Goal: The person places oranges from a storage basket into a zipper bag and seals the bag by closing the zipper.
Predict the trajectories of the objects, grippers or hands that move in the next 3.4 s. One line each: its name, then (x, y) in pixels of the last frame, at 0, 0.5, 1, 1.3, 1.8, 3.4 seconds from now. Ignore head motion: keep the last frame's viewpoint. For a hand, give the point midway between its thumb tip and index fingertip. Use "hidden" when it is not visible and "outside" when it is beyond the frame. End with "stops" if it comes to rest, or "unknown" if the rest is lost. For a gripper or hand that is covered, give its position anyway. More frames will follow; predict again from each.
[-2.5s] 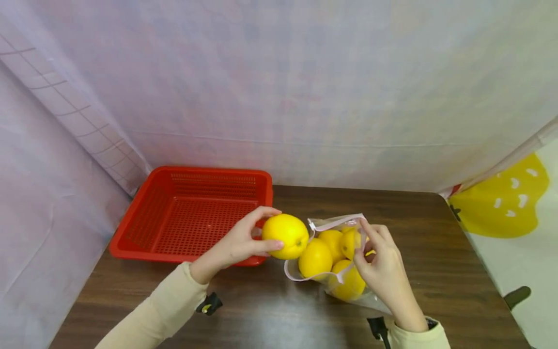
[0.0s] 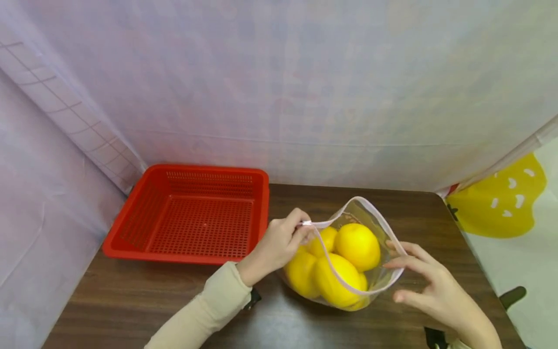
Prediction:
yellow citrus fruit: (303, 273) (312, 291) (313, 293) (313, 294) (310, 295) hidden
yellow citrus fruit: (337, 279) (326, 257) (318, 252) (317, 253) (303, 253) hidden
left hand: (319, 225) (299, 221) stops
right hand: (388, 275) (393, 248) (399, 244) (381, 231) (303, 220) unknown

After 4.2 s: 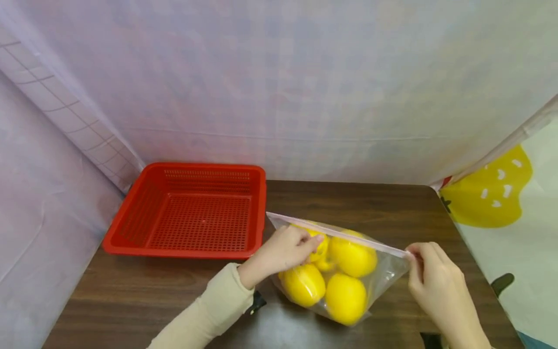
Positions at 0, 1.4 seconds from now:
yellow citrus fruit: (353, 254) (314, 268)
yellow citrus fruit: (312, 243) (336, 232)
clear zipper bag with pink seal: (333, 269) (310, 255)

